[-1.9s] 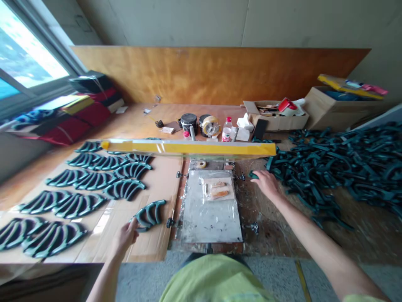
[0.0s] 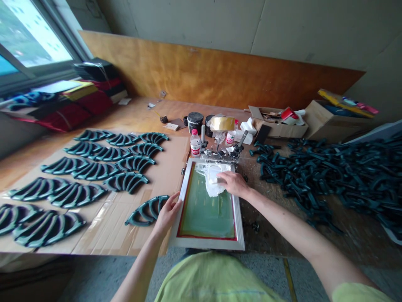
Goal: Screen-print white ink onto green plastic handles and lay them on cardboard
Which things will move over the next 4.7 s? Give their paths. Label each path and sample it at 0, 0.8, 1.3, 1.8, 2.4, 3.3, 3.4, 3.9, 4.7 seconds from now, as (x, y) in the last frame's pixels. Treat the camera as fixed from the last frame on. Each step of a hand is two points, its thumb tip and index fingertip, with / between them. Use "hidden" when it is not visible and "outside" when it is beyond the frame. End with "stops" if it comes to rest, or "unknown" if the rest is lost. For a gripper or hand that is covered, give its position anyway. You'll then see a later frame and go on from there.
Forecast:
screen-printing frame with yellow tape: (209, 206) (224, 151) (224, 151) (224, 151) (224, 151) (224, 151) (224, 151) (214, 190) (209, 206)
small ink squeegee: (217, 179) hidden hidden hidden hidden hidden hidden (222, 154) (222, 183)
green plastic handle: (133, 218) (133, 218) (133, 218) (133, 218) (128, 224) (91, 209) stops
green plastic handle: hidden (220, 186) (134, 217) (126, 227) (123, 231) (83, 212) stops
green plastic handle: hidden hidden hidden hidden (256, 175) (217, 186) (217, 186) hidden hidden
nested row of green handles: (151, 210) (151, 210) (151, 210) (151, 210) (148, 210) (107, 206) (111, 207) stops
left hand: (182, 200)/(180, 194) (184, 167)/(190, 169) (144, 219)/(155, 224) (132, 225)/(137, 232) (163, 209)/(150, 214) (136, 196)/(128, 191) (144, 186)/(137, 181) (169, 171)/(181, 175) (183, 198)/(182, 192)
right hand: (220, 183)/(216, 178) (222, 192)/(223, 187) (255, 175)/(254, 175) unknown

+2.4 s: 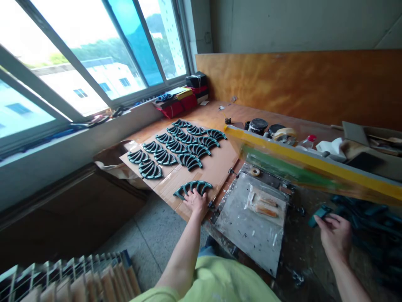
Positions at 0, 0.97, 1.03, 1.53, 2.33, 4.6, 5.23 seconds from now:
screen-printing frame with yellow tape: (289, 168) (289, 168) (289, 168) (259, 199) (245, 215) (240, 162) hidden
small ink squeegee: hidden hidden hidden (278, 169) (268, 200) (257, 155) hidden
green plastic handle: (184, 190) (169, 169) (170, 170) (170, 170) (170, 170) hidden hidden
green plastic handle: (178, 193) (166, 169) (166, 170) (166, 170) (166, 170) hidden hidden
green plastic handle: (322, 215) (260, 200) (261, 200) hidden hidden hidden hidden
nested row of green handles: (196, 188) (176, 172) (178, 173) (178, 173) (178, 173) hidden hidden
heap of green plastic handles: (374, 235) (374, 235) (374, 235) (374, 235) (374, 235) (374, 235) outside
left hand: (205, 193)/(196, 192) (192, 174)/(188, 168) (200, 168)/(196, 163) (223, 164)/(230, 171) (224, 193)/(224, 188) unknown
right hand: (315, 216)/(326, 216) (265, 207)/(259, 200) (262, 205)/(257, 195) (292, 204)/(289, 200) (273, 205)/(267, 206) outside outside

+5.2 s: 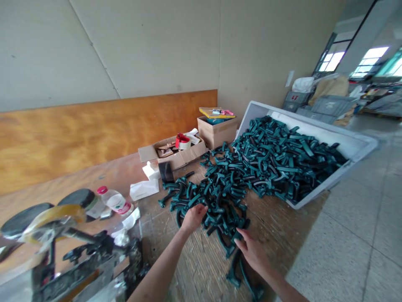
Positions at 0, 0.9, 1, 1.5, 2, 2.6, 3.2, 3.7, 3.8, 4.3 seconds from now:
heap of green plastic handles: (212, 197) (218, 191) (220, 192) (216, 202) (217, 200) (209, 182) (209, 182) (212, 204) (213, 208) (225, 216)
left hand: (206, 206)/(205, 215) (217, 165)/(209, 162) (219, 167)/(212, 165) (215, 183)/(213, 184) (211, 204)/(209, 207) (210, 162)/(204, 156) (210, 166)/(212, 163) (202, 189)/(205, 187) (201, 190)/(203, 189) (197, 203)/(196, 201)
right hand: (237, 237)/(236, 229) (221, 153)/(227, 152) (220, 155)/(226, 154) (213, 167)/(219, 172) (213, 186)/(214, 189) (221, 156)/(216, 149) (221, 160)/(217, 157) (217, 187)/(211, 185) (217, 190)/(211, 187) (220, 200)/(213, 193)

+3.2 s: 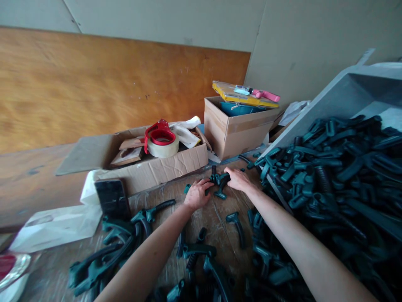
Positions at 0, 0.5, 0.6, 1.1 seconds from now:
heap of green plastic handles: (188, 277) outside outside hidden
left hand: (209, 194)/(214, 186) (172, 269)/(182, 256) (167, 277)/(176, 263) outside
right hand: (230, 182)/(225, 174) (208, 268)/(199, 248) (205, 280)/(196, 256) outside

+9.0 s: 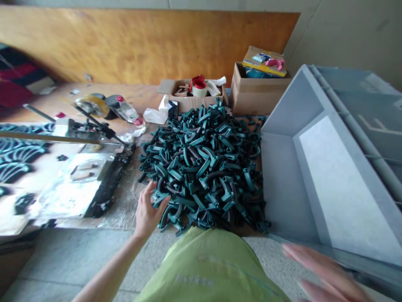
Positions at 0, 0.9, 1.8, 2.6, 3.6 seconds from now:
heap of green plastic handles: (202, 168) (196, 160) (185, 162) (196, 160) (194, 161)
left hand: (169, 198)/(155, 182) (173, 196)/(174, 187) (142, 178)/(139, 165) (168, 203)/(163, 191) (152, 220)/(145, 205)

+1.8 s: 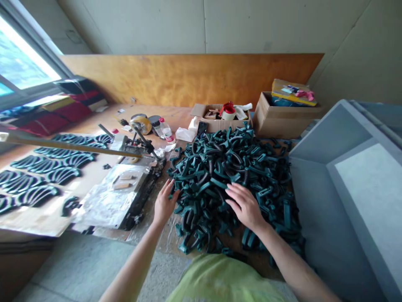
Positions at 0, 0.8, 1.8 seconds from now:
left hand: (177, 194)/(176, 181) (196, 224)/(193, 211) (181, 242)/(177, 224)
right hand: (230, 201)/(223, 190) (219, 231)/(210, 225) (210, 240)/(197, 239)

